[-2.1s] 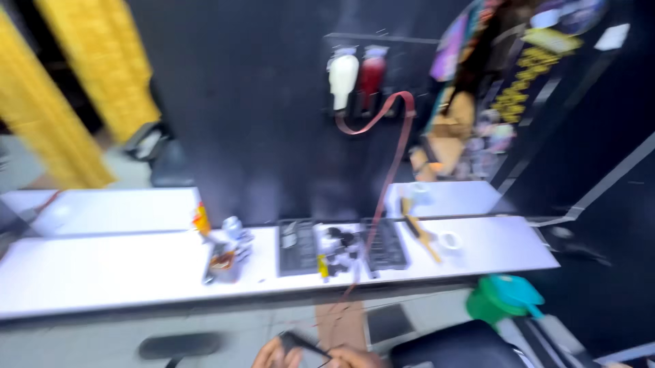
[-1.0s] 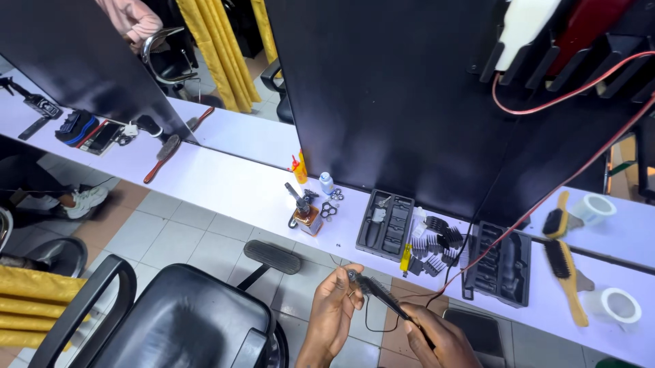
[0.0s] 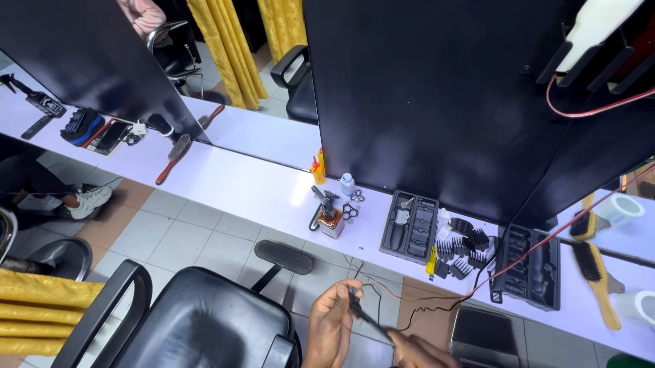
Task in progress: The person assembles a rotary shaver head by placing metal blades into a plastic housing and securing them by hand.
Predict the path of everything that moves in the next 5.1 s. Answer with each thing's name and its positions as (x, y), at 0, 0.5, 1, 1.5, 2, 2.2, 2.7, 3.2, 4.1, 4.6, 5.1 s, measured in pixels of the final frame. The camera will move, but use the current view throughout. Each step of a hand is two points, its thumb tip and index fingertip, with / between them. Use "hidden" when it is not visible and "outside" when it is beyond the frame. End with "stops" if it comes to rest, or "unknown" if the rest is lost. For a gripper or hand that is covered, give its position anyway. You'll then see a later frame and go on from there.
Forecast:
small black cleaning brush: (372, 323) (382, 306) (372, 328) (383, 314) (406, 318) (381, 329) (379, 330) (375, 317) (435, 285) (377, 275) (394, 281)
round metal shaver blade: (352, 291) (355, 295) (351, 296) (355, 298) (347, 299) (354, 301) (361, 302) (355, 289) (348, 267) (359, 252) (378, 270)
left hand: (340, 288)/(360, 288) (346, 288)/(364, 292) (342, 291)/(360, 291) (343, 295)/(360, 294) (335, 294)/(353, 295) (341, 295)/(362, 296) (348, 297)/(368, 296) (344, 286)/(361, 284) (338, 261)/(354, 262) (349, 246)/(367, 248) (367, 267)/(383, 270)
right hand: (404, 341)/(396, 324) (411, 341)/(401, 318) (401, 346)/(393, 328) (410, 347)/(402, 324) (435, 352)/(434, 331) (412, 356)/(407, 331) (416, 354)/(403, 329) (410, 346)/(400, 319) (440, 312)/(444, 289) (403, 308)/(395, 275) (391, 292)/(397, 282)

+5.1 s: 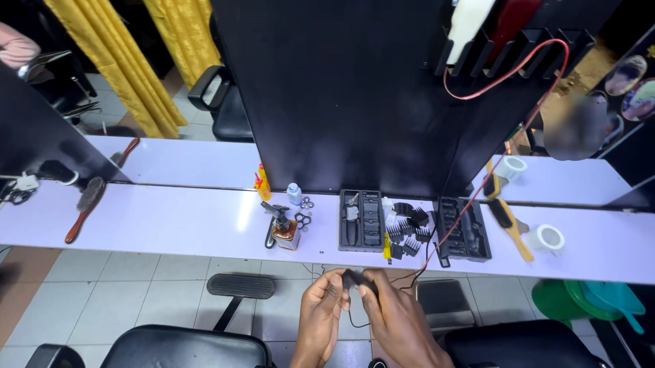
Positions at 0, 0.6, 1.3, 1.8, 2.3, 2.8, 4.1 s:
small black cleaning brush: (363, 283) (374, 271) (394, 236) (391, 232) (372, 244) (397, 234) (393, 232)
round metal shaver blade: (346, 277) hidden hidden (366, 215) (354, 235) (335, 232) (338, 247)
left hand: (335, 277)/(350, 276) (353, 262)/(367, 262) (366, 226)/(379, 226) (355, 214)/(370, 211) (345, 231)/(359, 230) (322, 226)/(339, 225) (327, 241)/(339, 247)
right hand: (363, 294)/(365, 283) (376, 281)/(377, 268) (398, 246)/(397, 237) (393, 238)/(394, 225) (375, 252)/(376, 240) (389, 244)/(387, 245) (382, 241)/(379, 247)

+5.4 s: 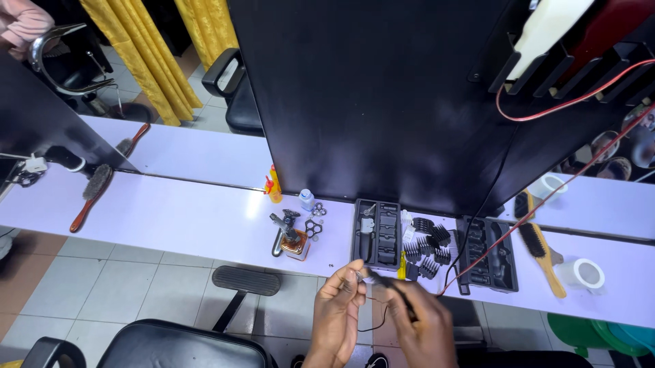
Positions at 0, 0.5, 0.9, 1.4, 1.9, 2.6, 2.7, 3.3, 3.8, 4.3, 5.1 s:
small black cleaning brush: (393, 288) (403, 275) (379, 289) (385, 286) (392, 272) (399, 273) (398, 274) (402, 284) (391, 282) (372, 279) (382, 286)
round metal shaver blade: (360, 275) (362, 274) (365, 282) (358, 279) (360, 274) (333, 279) (325, 282) (324, 288) (357, 290) (353, 283) (336, 240)
left hand: (352, 273)/(361, 263) (358, 283)/(350, 263) (360, 289)/(348, 263) (361, 287)/(361, 267) (356, 279)/(358, 266) (329, 283)/(335, 281) (320, 285)/(326, 284) (325, 291)/(329, 288) (359, 295)/(356, 287) (357, 289)/(356, 283) (336, 238)/(332, 241)
right hand: (389, 292)/(389, 280) (402, 289)/(400, 274) (396, 295)/(389, 279) (376, 292)/(374, 282) (389, 280)/(382, 282) (395, 277)/(389, 276) (393, 279)/(389, 278) (398, 290)/(393, 288) (375, 286)/(372, 288) (360, 283)/(360, 286) (372, 288)/(371, 288)

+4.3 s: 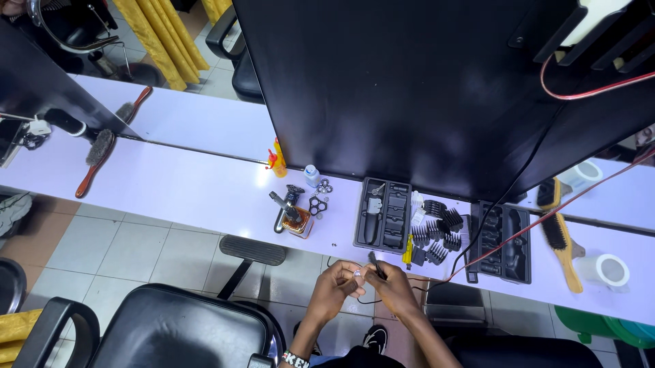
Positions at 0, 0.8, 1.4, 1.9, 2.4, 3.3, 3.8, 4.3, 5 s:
small black cleaning brush: (378, 268) (388, 275) (405, 279) (421, 283) (420, 281) (402, 249) (413, 265) (401, 287) (442, 285)
round metal shaver blade: (357, 273) (342, 221) (347, 215) stops
round metal shaver blade: hidden hidden hidden hidden hidden (350, 211) (342, 260) (366, 286) (412, 283)
left hand: (361, 279)/(360, 272) (342, 219)/(338, 222) (334, 210)/(326, 205) (326, 199)/(323, 194) (331, 198)/(323, 197) (337, 206)/(357, 200) (323, 250)/(353, 247) (358, 282)/(376, 272) (349, 208)/(333, 198)
right hand: (365, 272)/(364, 273) (377, 277)/(376, 276) (395, 281)/(392, 277) (410, 285)/(408, 280) (408, 283)/(406, 280) (390, 246)/(380, 234) (395, 263)/(385, 249) (377, 292)/(371, 281) (415, 283)/(416, 288)

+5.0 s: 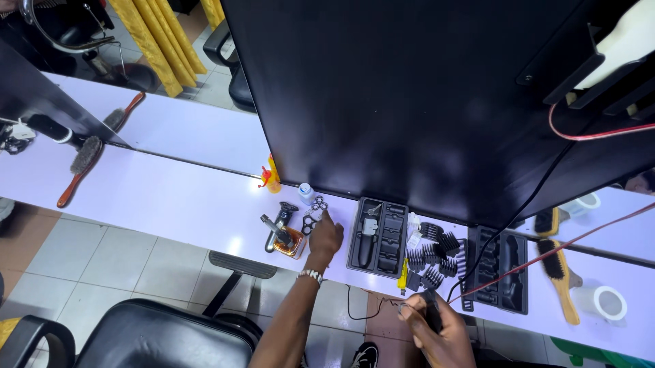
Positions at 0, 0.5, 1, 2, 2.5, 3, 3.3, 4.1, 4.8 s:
small black cleaning brush: (433, 312) (441, 304) (440, 310) (384, 281) (375, 289) (375, 297) (359, 296) (387, 247) (390, 240)
round metal shaver blade: (402, 309) (414, 306) (413, 307) hidden hidden (369, 274) (360, 276) hidden hidden
black three-hole shaver head housing: (309, 224) (309, 224) (308, 224) (343, 278) (329, 293) (309, 294) (325, 301) (315, 307) (301, 312)
left hand: (339, 224)/(324, 212) (319, 234)/(292, 225) (316, 230)/(303, 230) (357, 290)/(327, 269) (309, 279)/(334, 276) (296, 278)/(320, 273) (310, 285)/(332, 281) (299, 296)/(320, 290) (284, 299)/(307, 292)
right hand: (406, 309)/(406, 314) (415, 304)/(417, 303) (416, 307)/(418, 308) (366, 283)/(359, 285) (354, 288)/(348, 291) (369, 278)/(360, 266) (354, 277)/(349, 272) (390, 243)/(385, 247) (396, 230)/(407, 228)

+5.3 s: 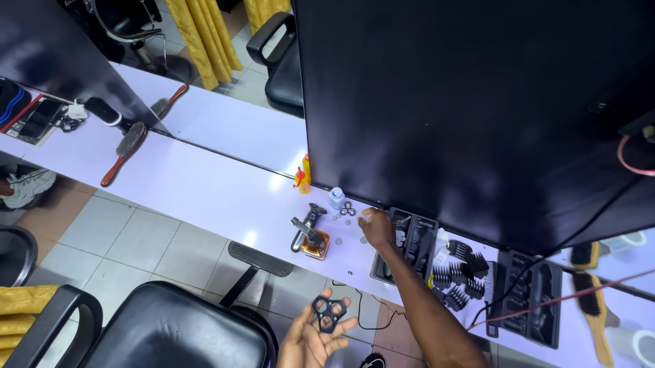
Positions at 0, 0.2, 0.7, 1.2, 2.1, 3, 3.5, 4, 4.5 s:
black three-hole shaver head housing: (329, 313) (322, 319) (316, 318) (332, 305) (395, 309) (388, 321) (386, 322) (388, 325) (389, 330)
small three-ring blade retainer: (347, 209) (347, 209) (345, 206) (364, 203) (480, 357) outside outside outside outside
left hand: (305, 306)/(329, 291) (298, 314)/(321, 294) (295, 314)/(316, 293) (312, 298)/(335, 286) (378, 291)/(407, 290) (368, 292)/(410, 302) (367, 294)/(409, 302) (366, 299)/(410, 308) (370, 307)/(410, 320)
right hand: (359, 219)/(364, 213) (350, 215)/(358, 207) (347, 216)/(357, 204) (363, 210)/(369, 206) (440, 308)/(437, 283) (413, 345)/(409, 313) (412, 343)/(407, 313) (414, 353)/(411, 322) (403, 361)/(405, 325)

